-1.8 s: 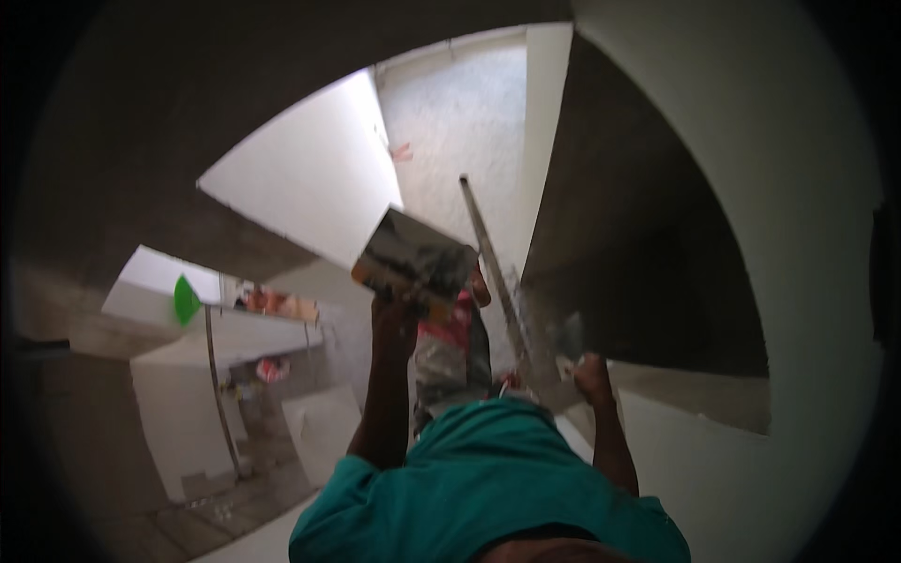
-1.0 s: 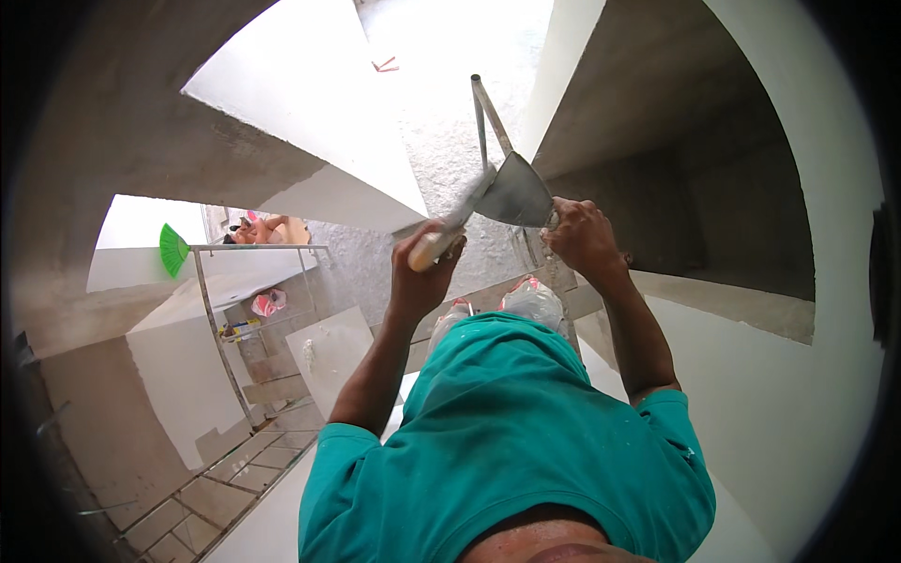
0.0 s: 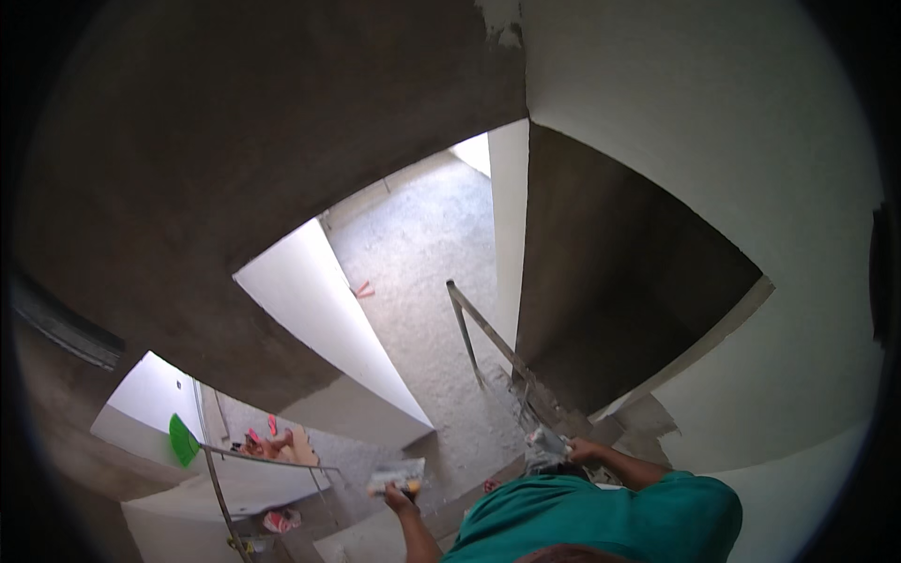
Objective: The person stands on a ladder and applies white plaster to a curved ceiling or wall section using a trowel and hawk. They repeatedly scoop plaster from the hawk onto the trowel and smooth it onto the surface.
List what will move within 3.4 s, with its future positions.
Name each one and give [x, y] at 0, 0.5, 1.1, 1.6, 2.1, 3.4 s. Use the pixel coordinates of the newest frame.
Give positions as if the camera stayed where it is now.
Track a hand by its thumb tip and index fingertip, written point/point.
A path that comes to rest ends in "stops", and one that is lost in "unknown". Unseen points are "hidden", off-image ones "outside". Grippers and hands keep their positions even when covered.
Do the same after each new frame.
wide scraper with yellow and black grip: [397, 479] [472, 501] [499, 524] [448, 540] outside outside
triangular steel putty knife: [549, 445] [559, 437] [561, 431] [565, 445] [514, 461] [400, 473]
left hand: [392, 480]/[399, 477] [473, 502]/[475, 499] [496, 529]/[499, 527] [452, 545]/[453, 543] outside outside
right hand: [564, 464]/[557, 457] [582, 451]/[566, 447] [577, 443]/[573, 441] [581, 457]/[580, 454] [529, 477]/[524, 470] [410, 482]/[407, 476]

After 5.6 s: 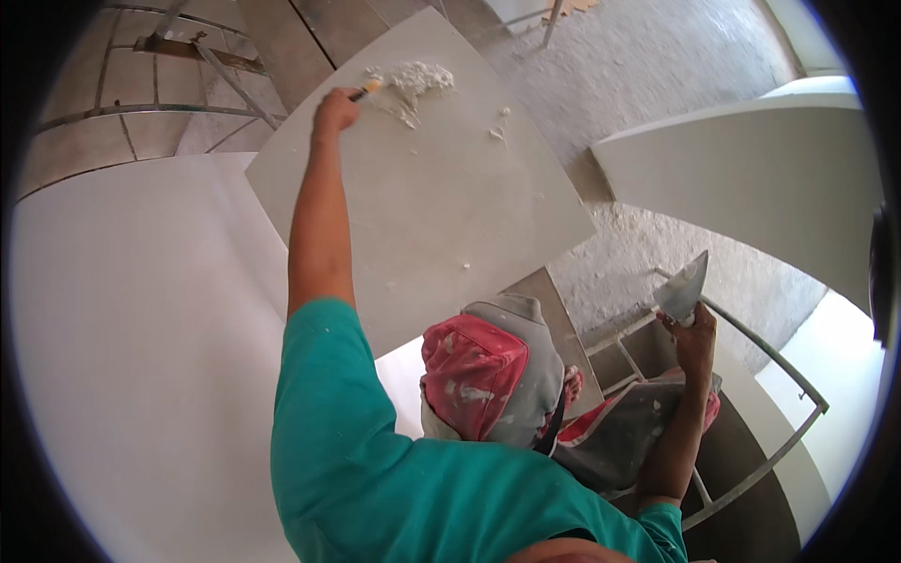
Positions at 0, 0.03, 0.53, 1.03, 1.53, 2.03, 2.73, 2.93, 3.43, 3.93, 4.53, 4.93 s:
wide scraper with yellow and black grip: [370, 89] [376, 93] [369, 132] [379, 154] [363, 96] [365, 121] [403, 149] [351, 104] [354, 111] [348, 120] [410, 163] [367, 147]
triangular steel putty knife: [683, 291] [682, 289] [676, 281] [677, 283] [688, 296] [679, 288] [686, 310] [679, 314] [669, 352] [689, 340] [721, 255] [696, 271]
left hand: [353, 106]/[362, 95] [357, 109]/[367, 98] [374, 149]/[378, 124] [375, 172]/[377, 157] [352, 114]/[356, 106] [368, 141]/[370, 119] [377, 166]/[387, 149] [344, 122]/[348, 107] [346, 143]/[350, 116] [347, 151]/[347, 133] [418, 164]/[418, 159] [373, 156]/[376, 152]
right hand: [661, 320]/[672, 304] [661, 319]/[672, 303] [657, 311]/[668, 294] [659, 311]/[671, 298] [666, 325]/[677, 308] [662, 319]/[671, 300] [666, 338]/[677, 322] [666, 346]/[675, 327] [669, 374]/[680, 357] [676, 366]/[688, 348] [696, 269]/[702, 271] [679, 290]/[685, 288]

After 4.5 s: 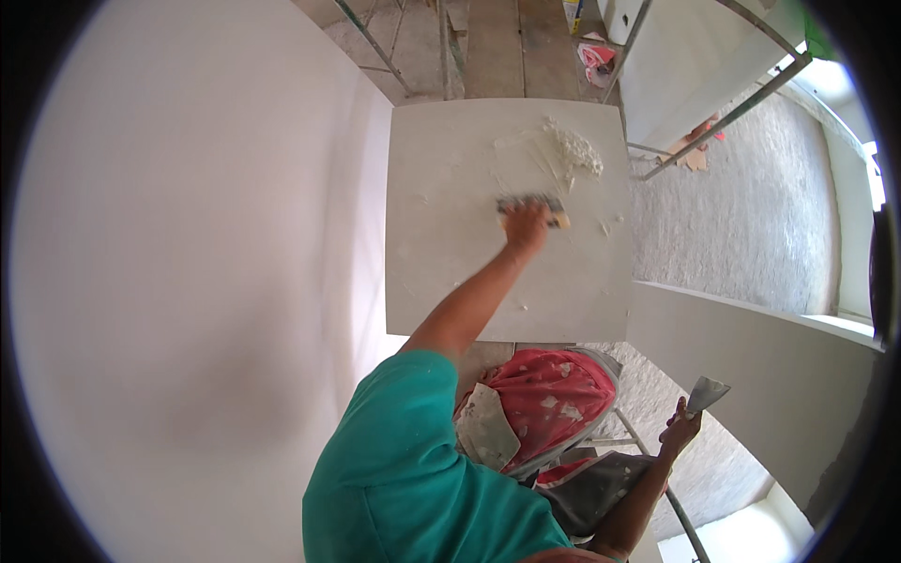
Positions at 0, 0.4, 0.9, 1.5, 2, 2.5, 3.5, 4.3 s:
wide scraper with yellow and black grip: [532, 210] [511, 176] [529, 149] [549, 182] [532, 238] [519, 179] [524, 198] [542, 200]
triangular steel putty knife: [704, 396] [684, 397] [682, 428] [681, 430] [682, 423] [686, 424] [616, 303] [594, 265]
left hand: [539, 215]/[539, 211] [511, 186]/[513, 184] [514, 159]/[517, 154] [529, 174]/[538, 170] [518, 241]/[534, 228] [501, 190]/[506, 178] [513, 219]/[508, 180] [532, 219]/[527, 190]
right hand: [682, 398]/[685, 401] [666, 405]/[670, 406] [661, 436]/[667, 434] [659, 439]/[666, 435] [659, 434]/[666, 430] [665, 433]/[671, 434] [613, 330]/[624, 317] [596, 300]/[602, 288]

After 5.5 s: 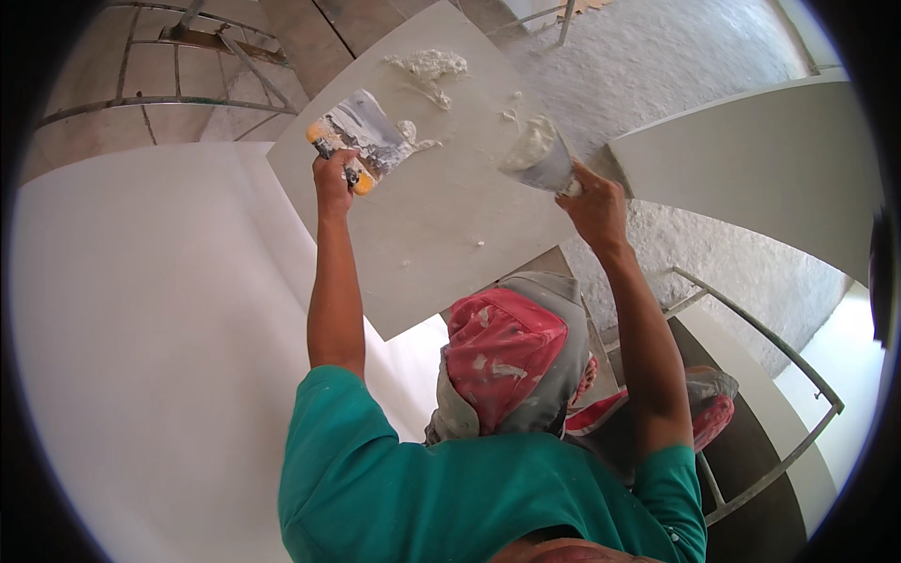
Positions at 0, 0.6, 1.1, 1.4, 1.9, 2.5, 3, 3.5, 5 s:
wide scraper with yellow and black grip: [360, 141] [412, 164] [428, 121] [413, 122] [455, 151] [431, 111] [410, 211] [428, 173] [435, 144]
triangular steel putty knife: [541, 159] [587, 182] [598, 179] [542, 143] [525, 130] [587, 171] [594, 182] [603, 184] [507, 130]
left hand: [351, 151]/[350, 140] [410, 171]/[401, 164] [428, 130]/[414, 119] [420, 145]/[398, 126] [437, 170]/[447, 149] [412, 128]/[416, 123] [403, 221]/[396, 206] [423, 176]/[419, 168] [436, 168]/[431, 147]
right hand: [561, 194]/[567, 158] [598, 223]/[608, 185] [605, 220]/[615, 186] [561, 181]/[566, 149] [550, 166]/[553, 129] [593, 211]/[604, 173] [600, 221]/[612, 187] [606, 224]/[617, 194] [533, 171]/[534, 136]

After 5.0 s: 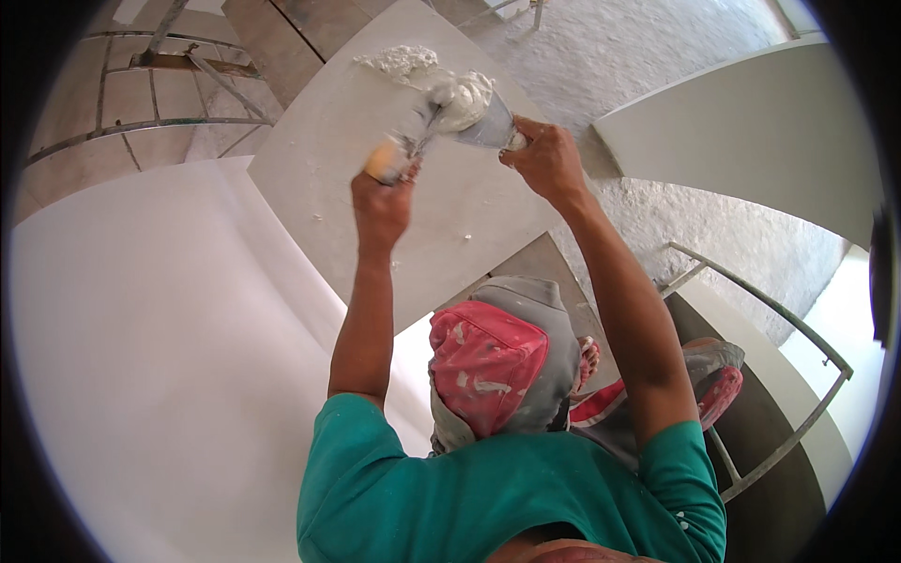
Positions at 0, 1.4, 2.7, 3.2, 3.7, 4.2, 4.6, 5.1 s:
wide scraper with yellow and black grip: [404, 141] [480, 137] [497, 115] [505, 62] [572, 145] hidden hidden hidden
triangular steel putty knife: [479, 118] [545, 90] [597, 65] [644, 138] [761, 383] [697, 515] [652, 537] outside
left hand: [407, 166]/[400, 144] [445, 150]/[449, 127] [480, 128]/[472, 103] [502, 118]/[482, 74] [526, 168]/[528, 127] unknown
right hand: [509, 158]/[508, 122] [570, 129]/[569, 78] [647, 138]/[659, 112] [686, 202]/[684, 181] [743, 422]/[747, 421] [658, 542]/[660, 537] outside/[599, 557] outside

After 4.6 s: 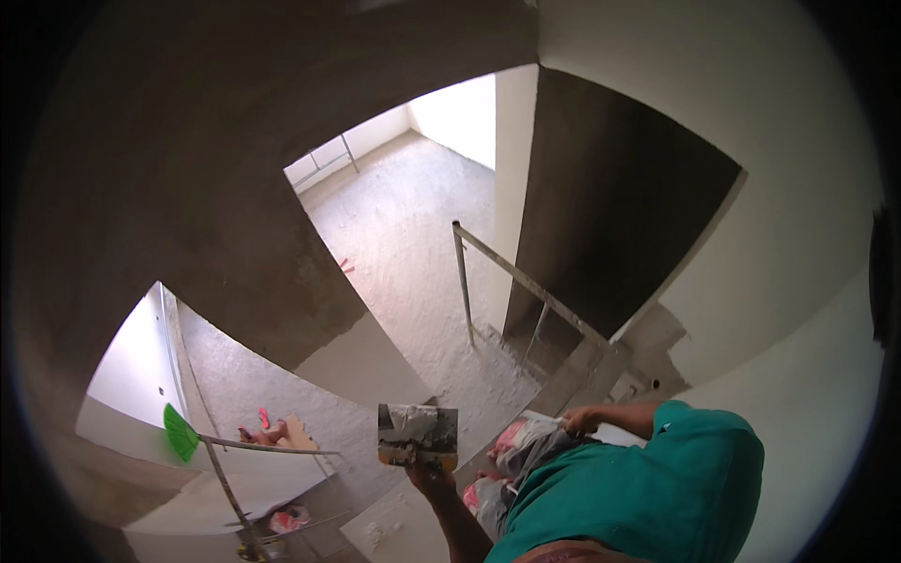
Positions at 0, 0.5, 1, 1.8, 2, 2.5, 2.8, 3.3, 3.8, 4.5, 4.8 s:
wide scraper with yellow and black grip: [418, 436] [439, 388] [479, 295] [505, 276] [518, 266] [561, 216] [581, 201] [577, 189] [590, 170] [572, 167] [623, 167]
triangular steel putty knife: [542, 421] [564, 405] [533, 442] [556, 419] [555, 400] [599, 358] [612, 293] [644, 191] [621, 173] [615, 154] [607, 160]
left hand: [415, 454]/[407, 439] [423, 409]/[422, 391] [485, 316]/[470, 302] [504, 287]/[495, 277] [518, 272]/[504, 267] [563, 224]/[554, 216] [585, 208]/[573, 200] [588, 208]/[581, 198] [601, 189]/[596, 179] [582, 177]/[575, 172] [620, 168]/[613, 168]
right hand: [563, 437]/[560, 438] [580, 421]/[579, 413] [552, 441]/[543, 440] [590, 421]/[579, 423] [586, 414]/[574, 411] [625, 365]/[621, 367] [634, 311]/[627, 310] [659, 204]/[654, 201] [642, 184]/[634, 178] [634, 171]/[629, 162] [611, 184]/[606, 182]

